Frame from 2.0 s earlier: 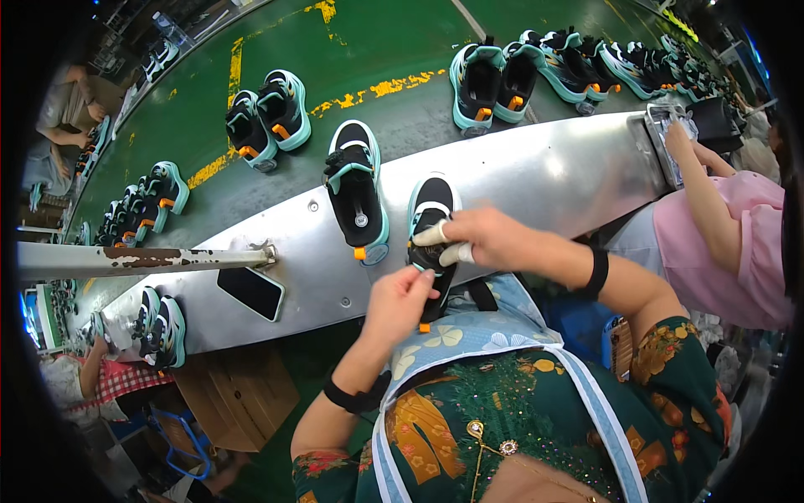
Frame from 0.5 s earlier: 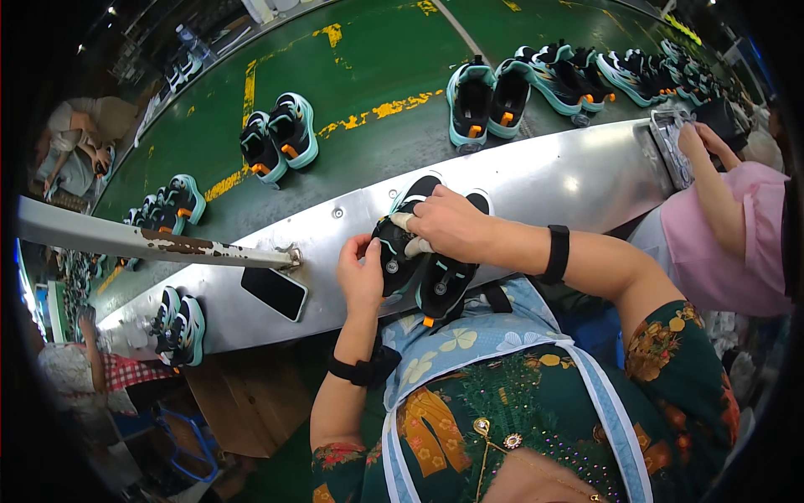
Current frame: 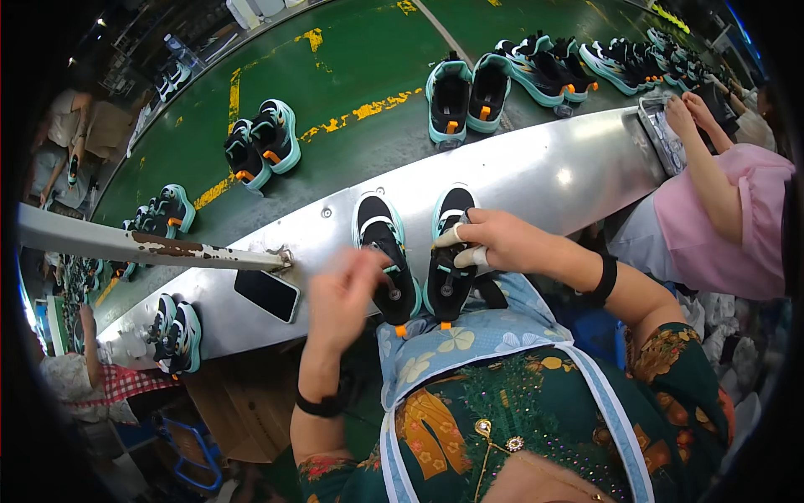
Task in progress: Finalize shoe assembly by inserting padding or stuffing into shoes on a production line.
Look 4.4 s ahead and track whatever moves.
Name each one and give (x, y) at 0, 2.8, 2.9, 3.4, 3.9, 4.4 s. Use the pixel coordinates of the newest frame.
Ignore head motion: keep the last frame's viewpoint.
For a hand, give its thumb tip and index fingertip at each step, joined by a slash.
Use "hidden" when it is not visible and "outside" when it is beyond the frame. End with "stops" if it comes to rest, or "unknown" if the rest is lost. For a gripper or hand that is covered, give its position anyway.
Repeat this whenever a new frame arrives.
black and mint sneaker: (384, 258) (437, 234) (437, 234) (437, 234) (437, 234) (454, 254)
black and mint sneaker: (451, 251) (493, 229) (502, 227) (507, 222) (505, 224) (512, 234)
left hand: (384, 273)/(386, 265) (478, 244)/(492, 250) (487, 243)/(500, 250) (505, 245)/(517, 252) (507, 260)/(514, 261) (465, 264)/(463, 236)
right hand: (460, 265)/(443, 243) (490, 248)/(476, 232) (501, 246)/(486, 230) (519, 231)/(513, 215) (517, 237)/(509, 218) (451, 221)/(430, 197)

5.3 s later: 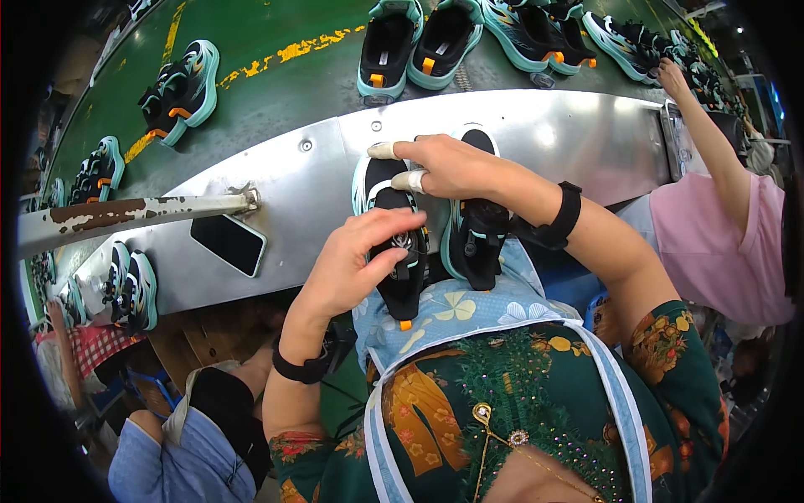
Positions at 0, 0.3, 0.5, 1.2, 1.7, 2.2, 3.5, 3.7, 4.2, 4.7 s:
black and mint sneaker: (393, 236) (386, 239) (380, 242) (380, 232) (345, 188) (231, 52) (276, 79) stops
black and mint sneaker: (476, 214) (476, 214) (476, 214) (476, 214) (422, 193) (283, 11) (364, 16) stops
black and mint sneaker: (446, 41) (446, 41) (446, 41) (446, 41) (446, 41) (446, 41) (451, 199) (457, 206) (462, 201) (455, 200)
left hand: (406, 257)/(415, 214) (391, 255)/(402, 222) (396, 255)/(397, 217) (377, 301)/(377, 281) (368, 225)/(366, 176) (246, 35)/(228, 14) (504, 286)/(509, 276) (498, 287)/(503, 281) (472, 231)/(469, 229) (485, 230)/(496, 238)
right hand: (399, 185)/(377, 153) (395, 183)/(376, 153) (393, 187)/(373, 155) (506, 187)/(495, 166) (473, 239)/(461, 199) (541, 152)/(536, 137) (526, 213)/(476, 167) (512, 224)/(472, 207) (503, 228)/(480, 200) (498, 213)/(487, 184)

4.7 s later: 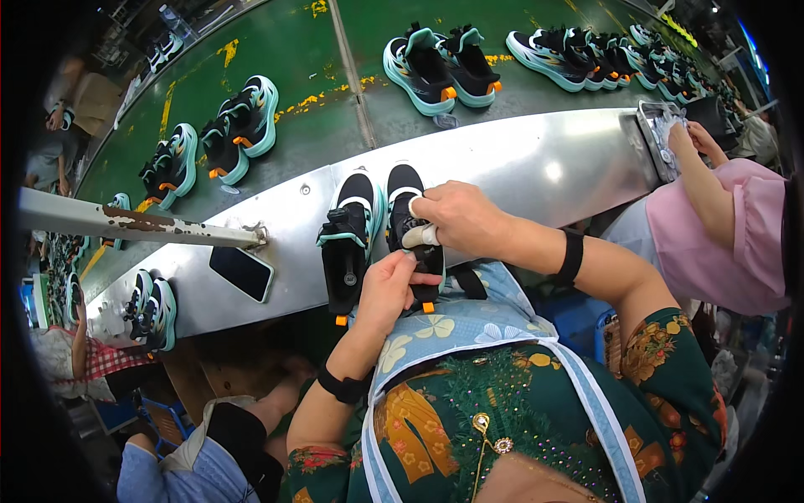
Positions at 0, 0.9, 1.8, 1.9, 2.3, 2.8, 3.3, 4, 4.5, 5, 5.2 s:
black and mint sneaker: (349, 241) (349, 241) (349, 241) (349, 241) (349, 241) (349, 241) (349, 241) (349, 241) (361, 239) (390, 252) (394, 252)
black and mint sneaker: (413, 234) (417, 236) (419, 232) (420, 231) (421, 232) (422, 233) (426, 229) (424, 232) (461, 198) (486, 188) (486, 188)
left hand: (411, 252)/(427, 260) (416, 256)/(435, 263) (424, 252)/(438, 264) (424, 251)/(437, 265) (426, 255)/(438, 264) (419, 251)/(437, 257) (422, 247)/(439, 260) (422, 249)/(437, 259) (343, 258)/(337, 227) (363, 257)/(370, 242) (367, 251)/(371, 238)
right hand: (419, 235)/(408, 211) (416, 243)/(415, 223) (429, 242)/(420, 219) (424, 241)/(416, 221) (427, 242)/(410, 223) (423, 247)/(412, 224) (433, 247)/(407, 225) (451, 243)/(420, 223) (487, 211)/(455, 201) (407, 275)/(375, 256) (412, 266)/(383, 250)

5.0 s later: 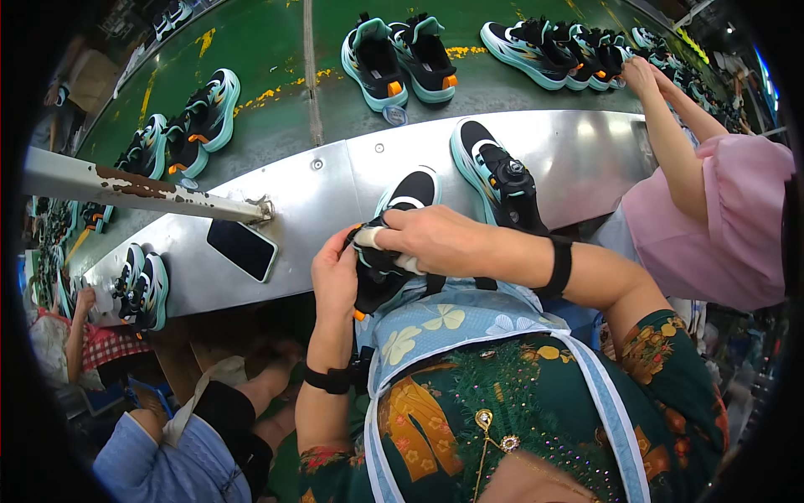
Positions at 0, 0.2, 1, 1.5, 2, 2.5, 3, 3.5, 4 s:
left hand: (360, 244)/(367, 228) (364, 237)/(368, 224) (401, 261)/(412, 261) (403, 268)/(411, 271) (402, 270)/(411, 271) (408, 268)/(417, 271) (407, 271)/(416, 272) (411, 267)/(419, 272) (398, 259)/(412, 271)
right hand: (409, 263)/(376, 243) (414, 255)/(384, 237) (403, 245)/(381, 226) (409, 247)/(400, 225) (403, 250)/(387, 229) (410, 242)/(401, 220) (406, 258)/(403, 239) (403, 245)/(393, 229) (414, 247)/(387, 225)

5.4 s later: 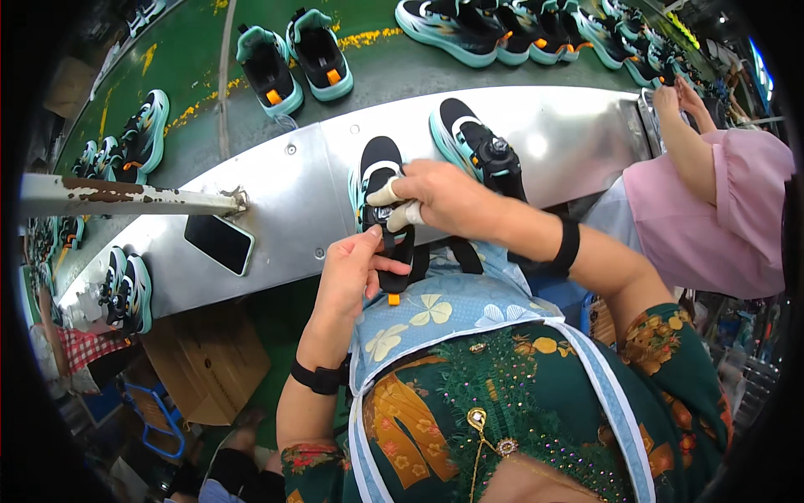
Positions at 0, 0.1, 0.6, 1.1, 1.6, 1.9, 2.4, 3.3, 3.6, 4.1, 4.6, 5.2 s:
black and mint sneaker: (384, 214) (384, 210) (409, 156) outside (333, 78) stops
black and mint sneaker: (481, 153) (481, 153) (463, 141) outside (368, 54) stops
black and mint sneaker: (269, 72) (269, 72) (269, 72) (269, 72) (266, 33) (282, 157) (255, 191) (255, 191) (279, 210) (288, 218) (259, 233) (270, 279)
black and mint sneaker: (319, 54) (319, 54) (319, 54) (319, 54) (311, 27) (364, 143) (354, 203) (373, 226) (373, 226) (373, 226) (373, 226) (392, 220)
left hand: (376, 225)/(394, 244) (386, 229)/(400, 244) (467, 241)/(481, 203) (435, 4)/outside (306, 21)/(306, 21) (313, 148)/(322, 134) (298, 212)/(293, 195) (171, 224)/(163, 216) (200, 222)/(199, 204) (193, 240)/(194, 233) (160, 303)/(148, 291) (198, 327)/(200, 313)
right hand: (397, 221)/(372, 199) (404, 219)/(381, 192) (484, 149)/(475, 113) (488, 3)/outside (349, 13)/outside (401, 121)/(406, 110) (309, 181)/(279, 160) (233, 160)/(226, 142) (211, 206)/(172, 193) (221, 228)/(194, 229) (166, 289)/(159, 271) (229, 315)/(209, 285)

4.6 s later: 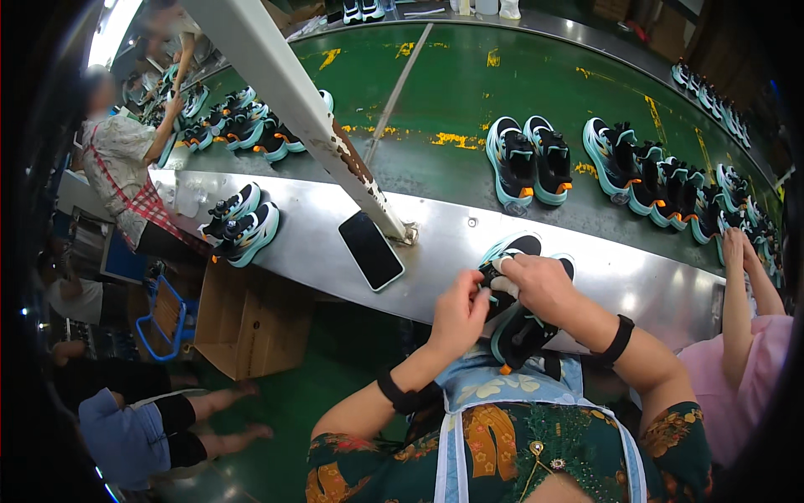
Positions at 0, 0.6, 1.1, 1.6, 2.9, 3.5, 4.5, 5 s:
black and mint sneaker: (500, 279) (500, 316) (527, 294) (545, 293) (577, 288) (589, 288) (580, 294) (569, 309)
black and mint sneaker: (530, 317) (548, 317) (551, 306) (550, 301) (566, 298) (583, 301) (597, 299) (610, 302)
left hand: (490, 294)/(486, 279) (529, 329)/(528, 320) (559, 298)/(564, 283) (582, 297)/(585, 284) (586, 292)/(594, 284) (605, 299)/(608, 308) (580, 298)/(580, 284) (574, 319)/(582, 300)
right hand: (506, 289)/(503, 272) (569, 332)/(570, 310) (595, 296)/(593, 279) (611, 292)/(619, 280) (609, 293)/(616, 277) (612, 297)/(611, 288) (613, 302)/(619, 288) (586, 294)/(580, 274)

